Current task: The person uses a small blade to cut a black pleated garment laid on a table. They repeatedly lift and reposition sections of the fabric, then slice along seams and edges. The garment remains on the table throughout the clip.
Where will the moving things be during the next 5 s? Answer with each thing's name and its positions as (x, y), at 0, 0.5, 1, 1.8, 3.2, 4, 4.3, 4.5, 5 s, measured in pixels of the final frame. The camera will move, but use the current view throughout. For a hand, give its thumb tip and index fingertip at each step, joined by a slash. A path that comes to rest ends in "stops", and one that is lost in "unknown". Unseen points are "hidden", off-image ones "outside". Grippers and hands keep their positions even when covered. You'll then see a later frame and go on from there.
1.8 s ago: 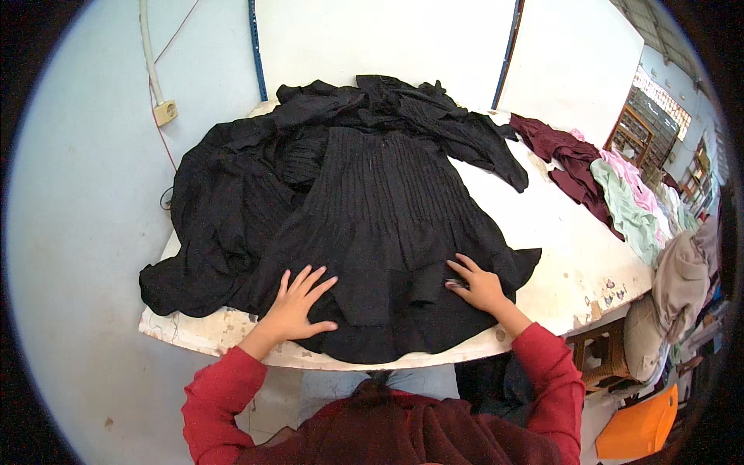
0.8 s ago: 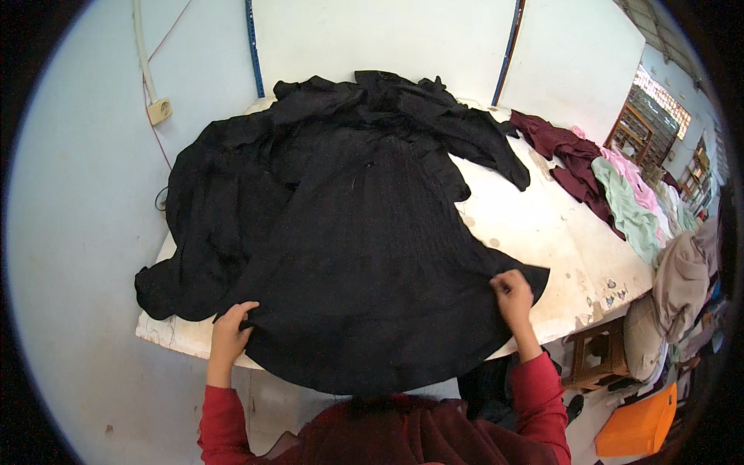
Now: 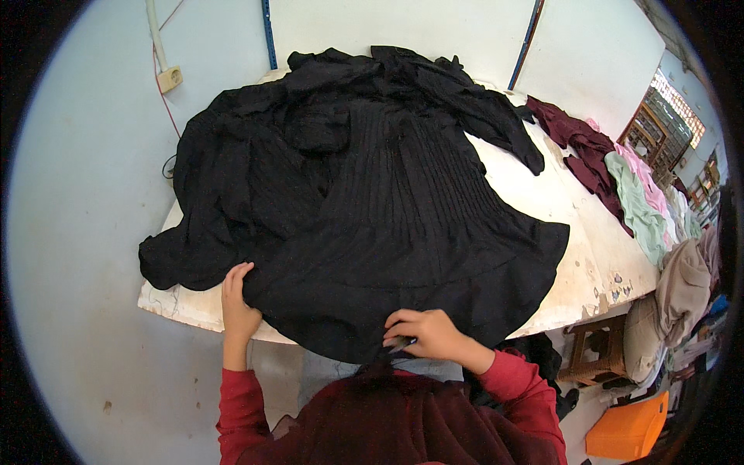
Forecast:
black pleated garment: (405, 230) (397, 229) (403, 217) (400, 212) (418, 222) stops
small blue thread snips: (400, 343) (505, 229) (384, 263) (408, 269) (433, 304) (429, 306) (427, 303) (425, 301) (419, 304)
left hand: (254, 299)/(255, 270) (251, 274)/(253, 258) (297, 256)/(304, 247) (349, 279)/(345, 276) (390, 297)/(384, 300) (390, 296)/(385, 299) (389, 294)/(383, 299) (389, 294)/(383, 299) (385, 281)/(385, 279)
right hand: (397, 346)/(387, 332) (484, 226)/(477, 234) (351, 273)/(345, 239) (382, 267)/(368, 247) (417, 309)/(425, 291) (414, 309)/(424, 294) (411, 306)/(419, 291) (411, 303)/(420, 289) (416, 291)/(397, 276)

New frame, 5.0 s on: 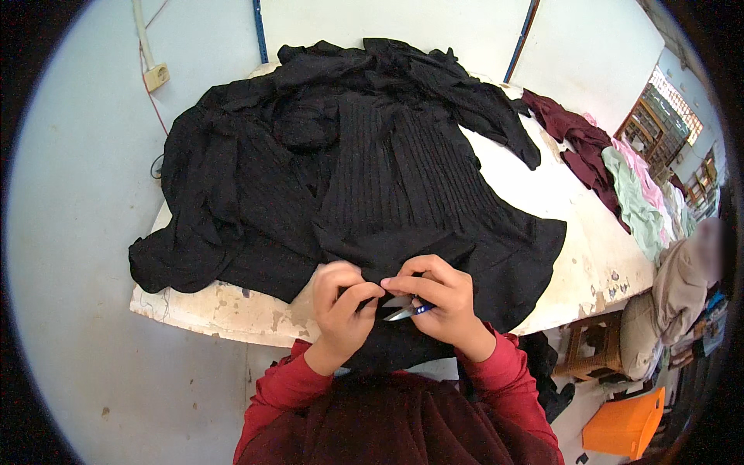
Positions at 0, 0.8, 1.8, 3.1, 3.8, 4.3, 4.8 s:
small blue thread snips: (412, 308) (416, 297) (425, 283) (421, 290) (444, 255) (414, 294) (468, 271)
left hand: (376, 284)/(375, 283) (377, 291)/(369, 302) (368, 281)/(355, 254) (372, 285)/(364, 262) (355, 285)/(362, 279) (360, 298)/(360, 301) (340, 306)/(336, 320)
right hand: (409, 294)/(388, 279) (402, 304)/(410, 286) (409, 294)/(416, 266) (416, 298)/(419, 280) (421, 259)/(422, 239) (403, 286)/(393, 266) (446, 263)/(451, 254)

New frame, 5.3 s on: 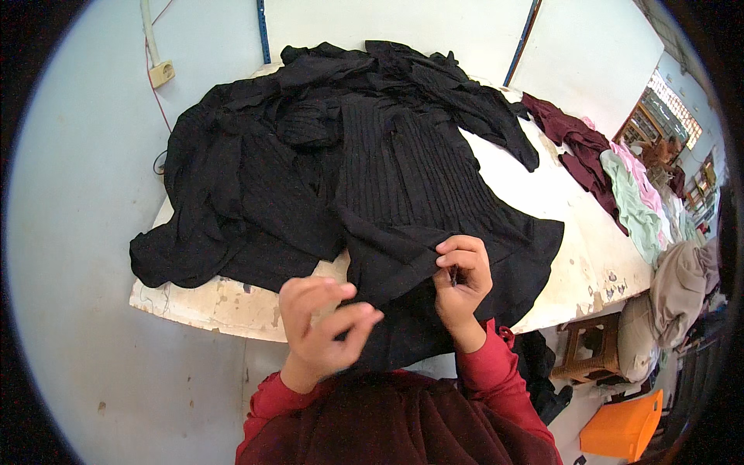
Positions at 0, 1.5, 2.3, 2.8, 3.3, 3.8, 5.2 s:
black pleated garment: (413, 223) (391, 231) (405, 210) (396, 213) (374, 232) (361, 226) (360, 216)
small blue thread snips: (455, 276) (474, 238) (442, 244) (508, 188) (496, 207) (284, 236) (458, 138)
left hand: (369, 310)/(362, 309) (209, 222)/(229, 220) (405, 242)/(412, 220) (179, 137)/(193, 142) (208, 196)/(207, 214) (200, 193)/(198, 215) (281, 234)/(293, 220)
right hand: (428, 264)/(439, 260) (446, 243)/(448, 239) (416, 258)/(427, 233) (507, 190)/(501, 170) (484, 207)/(484, 197) (274, 250)/(277, 232) (426, 141)/(424, 147)

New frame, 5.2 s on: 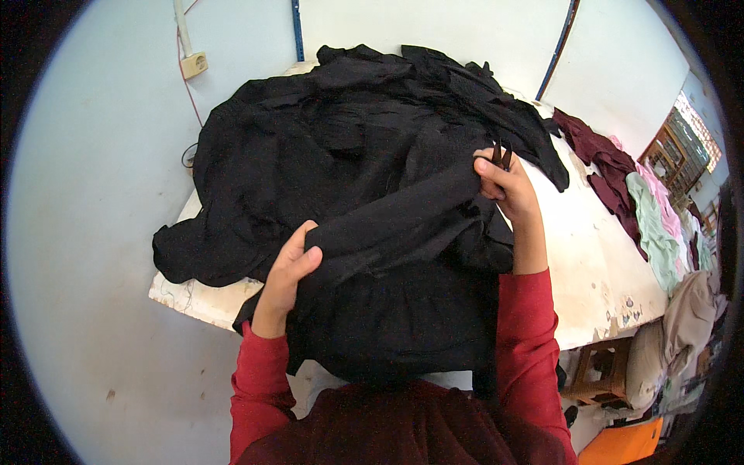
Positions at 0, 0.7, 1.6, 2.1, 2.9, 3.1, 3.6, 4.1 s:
black pleated garment: (401, 232) (417, 239) (417, 238) (417, 234) (415, 240) (415, 239) (402, 241) (415, 242)
small blue thread snips: (501, 160) (432, 282) (604, 215) (406, 278) (422, 283) (419, 284) (449, 242) hidden
left hand: (321, 246)/(332, 231) (331, 260)/(333, 236) (352, 289)/(331, 247) (328, 282)/(344, 268) (337, 273)/(358, 259) (338, 275)/(360, 260) (329, 272)/(349, 258) (291, 263)/(296, 242)
right hand: (470, 161)/(467, 165) (420, 291)/(426, 271) (579, 194)/(595, 183) (388, 288)/(381, 272) (410, 290)/(416, 273) (407, 292)/(413, 275) (432, 239)/(427, 234) (447, 227)/(446, 212)

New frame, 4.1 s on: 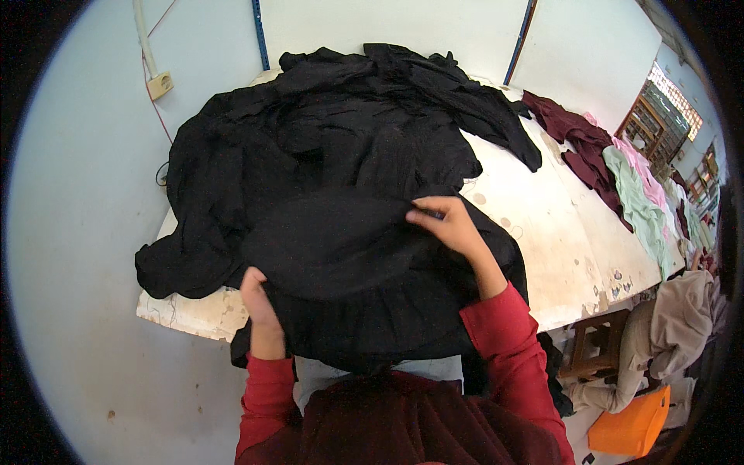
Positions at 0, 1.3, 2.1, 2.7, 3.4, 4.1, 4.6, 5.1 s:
black pleated garment: (381, 235) (384, 236) (395, 223) (384, 225) (385, 226) (388, 228) (389, 229) (407, 238)
small blue thread snips: hidden (501, 209) (487, 213) (436, 252) (461, 226) (497, 265) (522, 239) (514, 252)
left hand: (264, 267)/(267, 246) (242, 214)/(241, 236) (390, 232)/(403, 231) (381, 241)/(399, 242) (321, 244)/(339, 244) (318, 227)/(327, 220) (270, 224)/(278, 219) (429, 266)/(407, 189)
right hand: (412, 218)/(411, 203) (468, 220)/(472, 212) (469, 215)/(472, 190) (427, 262)/(433, 229) (433, 241)/(431, 224) (475, 289)/(475, 275) (496, 250)/(498, 246) (489, 259)/(489, 260)

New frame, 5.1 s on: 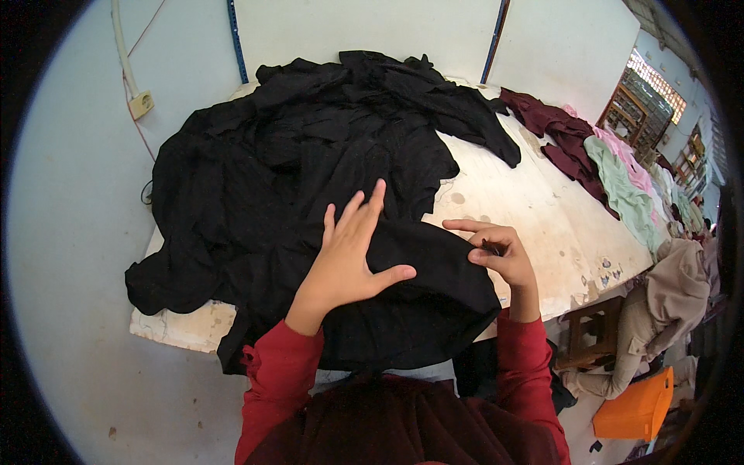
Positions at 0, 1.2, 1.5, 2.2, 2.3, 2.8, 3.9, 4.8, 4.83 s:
black pleated garment: (381, 242) (369, 231) (368, 231) (375, 237) (369, 236) (375, 246) (365, 242) (366, 248) (366, 249)
small blue thread snips: (492, 248) (439, 283) (478, 230) (532, 172) (511, 185) (504, 179) (378, 285) (394, 300) (396, 299)
left hand: (406, 269)/(378, 194) (374, 246)/(382, 250) (367, 240)/(377, 246) (348, 212)/(357, 215) (346, 195)/(352, 197) (328, 283)/(321, 238) (292, 205)/(290, 204) (340, 305)/(336, 300) (335, 296)/(332, 293)
right hand: (466, 258)/(467, 258) (419, 285)/(409, 259) (460, 229)/(456, 225) (506, 169)/(499, 167) (488, 184)/(481, 175) (485, 177)/(490, 183) (366, 286)/(367, 271) (382, 310)/(379, 294) (382, 308)/(380, 294)

